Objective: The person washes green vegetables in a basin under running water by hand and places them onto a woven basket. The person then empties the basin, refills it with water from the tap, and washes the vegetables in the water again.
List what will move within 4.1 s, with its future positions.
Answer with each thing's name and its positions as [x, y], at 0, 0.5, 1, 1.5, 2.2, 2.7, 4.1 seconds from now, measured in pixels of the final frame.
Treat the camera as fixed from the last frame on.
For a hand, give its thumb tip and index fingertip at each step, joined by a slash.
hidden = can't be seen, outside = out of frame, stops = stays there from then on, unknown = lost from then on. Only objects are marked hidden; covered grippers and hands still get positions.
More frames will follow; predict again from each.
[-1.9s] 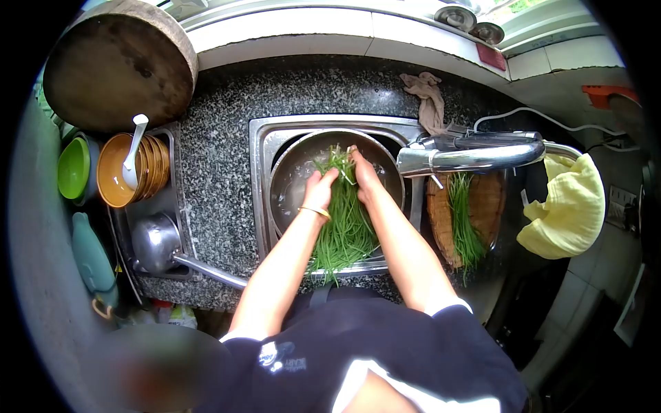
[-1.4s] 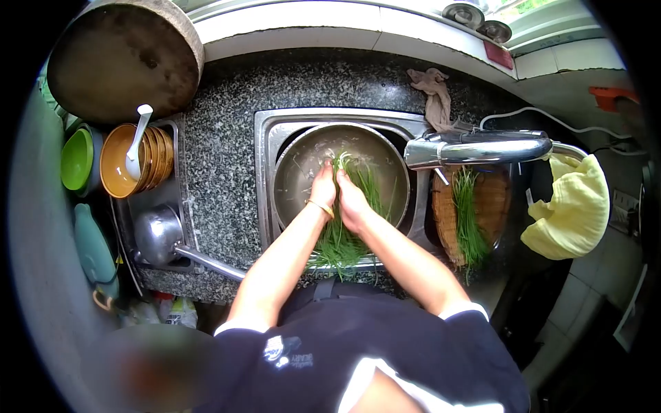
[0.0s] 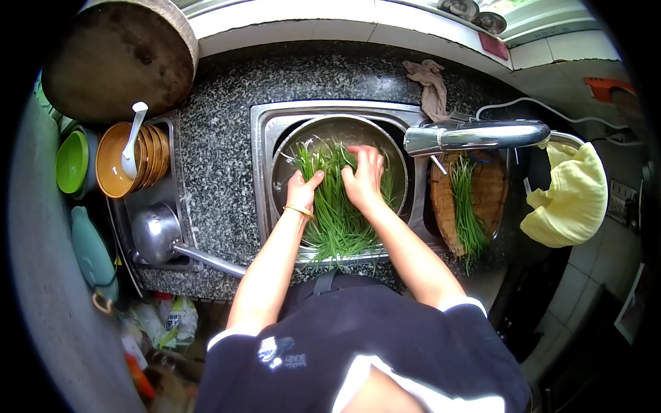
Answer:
left hand: [323, 171]/[319, 164] [321, 175]/[322, 166] [325, 171]/[317, 164] [333, 182]/[318, 167] [330, 190]/[323, 171] [328, 190]/[323, 172] [323, 185]/[317, 177]
right hand: [345, 165]/[357, 148] [342, 165]/[340, 162] [340, 195]/[340, 187] [342, 195]/[341, 190] [347, 185]/[350, 184] [342, 184]/[344, 181] [349, 184]/[350, 174]

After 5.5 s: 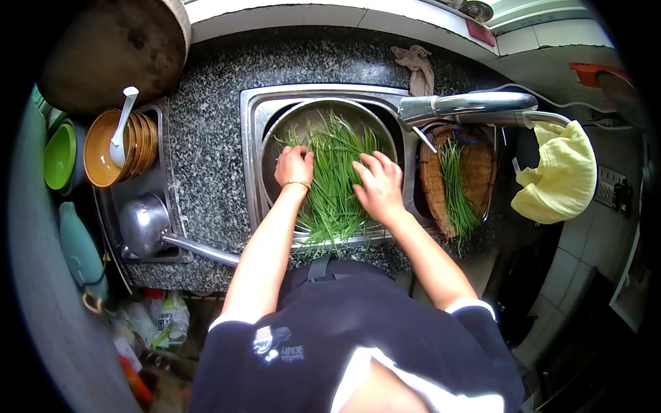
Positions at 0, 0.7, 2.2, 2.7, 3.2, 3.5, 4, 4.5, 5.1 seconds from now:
left hand: [310, 153]/[303, 153] [336, 181]/[335, 180] [326, 180]/[324, 178] [337, 189]/[335, 184] [302, 166]/[291, 147] [320, 160]/[293, 149] [319, 163]/[312, 144] [339, 167]/[325, 154] [301, 161]/[292, 150]
right hand: [358, 187]/[356, 164] [343, 178]/[344, 180] [335, 180]/[337, 178] [340, 182]/[339, 187] [418, 206]/[410, 199] [368, 186]/[361, 163] [347, 169]/[348, 149] [341, 151]/[341, 148] [356, 164]/[365, 136]

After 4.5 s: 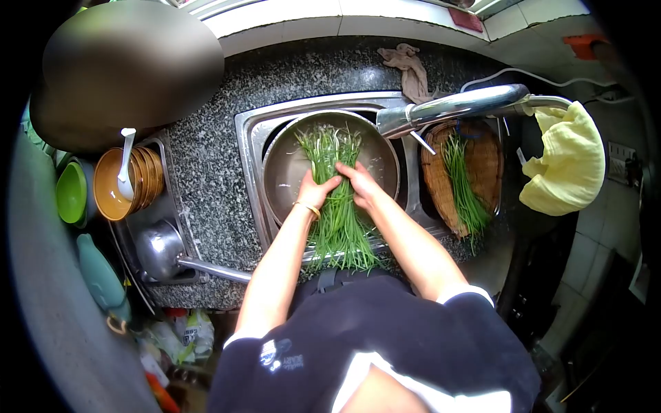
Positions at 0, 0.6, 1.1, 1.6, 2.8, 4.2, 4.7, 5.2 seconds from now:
left hand: [339, 179]/[325, 166] [303, 176]/[293, 166] [316, 172]/[312, 167] [318, 175]/[317, 173] [336, 158]/[332, 153] [322, 164]/[323, 158] [322, 164]/[324, 161] [326, 160]/[323, 168]
right hand: [340, 163]/[341, 158] [357, 174]/[362, 145] [326, 175]/[333, 168] [332, 156]/[333, 151] [368, 155]/[367, 143] [331, 164]/[330, 156] [335, 165]/[330, 160] [329, 166]/[327, 165]

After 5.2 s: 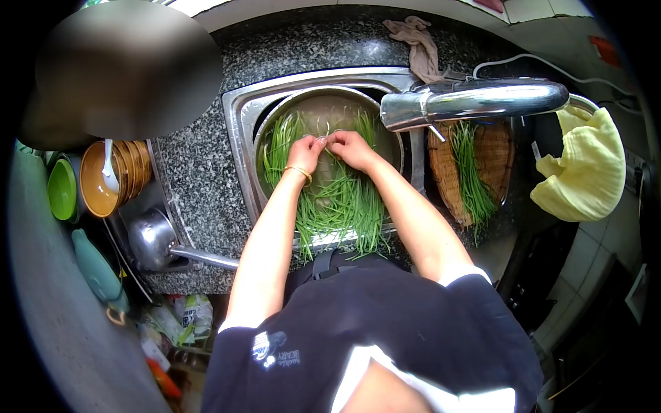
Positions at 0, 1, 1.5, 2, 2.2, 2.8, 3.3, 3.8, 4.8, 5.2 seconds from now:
left hand: [324, 139]/[320, 148] [322, 148]/[323, 149] [321, 145]/[319, 146] [322, 148]/[322, 147] [322, 148]/[322, 145] [327, 142]/[324, 141] [313, 131]/[321, 138] [310, 129]/[316, 133] [320, 138]/[322, 139] [325, 134]/[327, 135]

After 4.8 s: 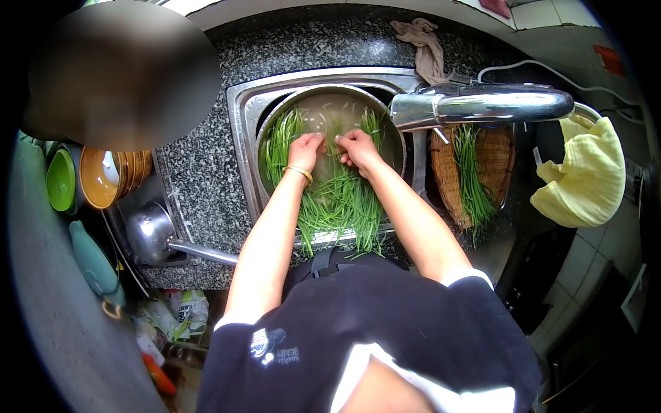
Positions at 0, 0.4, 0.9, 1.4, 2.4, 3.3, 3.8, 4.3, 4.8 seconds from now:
large bunch of green chives: [337, 191] [336, 189] [337, 185] [333, 177] stops
left hand: [323, 135]/[325, 137] [329, 132]/[330, 133] [316, 138]/[320, 136] [295, 142]/[285, 133] [303, 156]/[296, 146] [312, 204]/[288, 186] [319, 232]/[295, 216] [320, 244]/[297, 230] [314, 249]/[295, 236]
right hand: [337, 134]/[339, 142] [329, 139]/[329, 142] [352, 145]/[348, 136] [362, 138]/[354, 134] [338, 158]/[338, 155] [433, 213]/[435, 216] [435, 229]/[438, 212] [406, 241]/[426, 213] [405, 241]/[427, 215]

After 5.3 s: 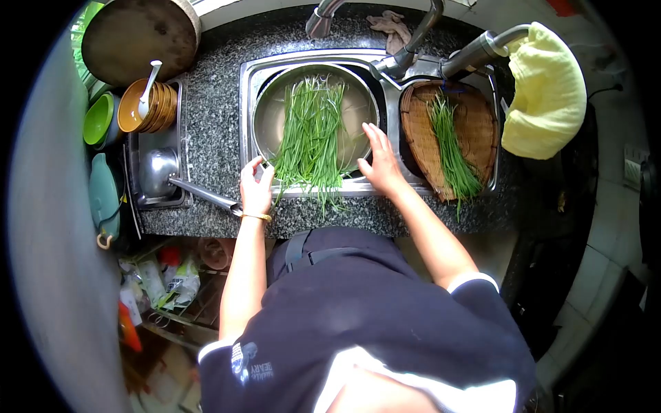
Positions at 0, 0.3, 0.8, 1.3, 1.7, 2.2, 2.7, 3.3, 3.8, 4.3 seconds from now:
left hand: [272, 169]/[260, 157] [266, 141]/[260, 133] [304, 108]/[300, 110] [284, 119]/[283, 112] [282, 115]/[279, 102] [284, 97]/[276, 93] [309, 89]/[301, 90] [291, 95]/[282, 87] [292, 101]/[300, 96] [298, 109]/[275, 101]
right hand: [362, 159]/[366, 125] [345, 124]/[358, 111] [316, 113]/[322, 109] [336, 121]/[348, 110] [329, 119]/[331, 106] [335, 96]/[345, 92] [318, 85]/[316, 91] [322, 98]/[336, 86] [315, 103]/[311, 101] [325, 112]/[337, 89]

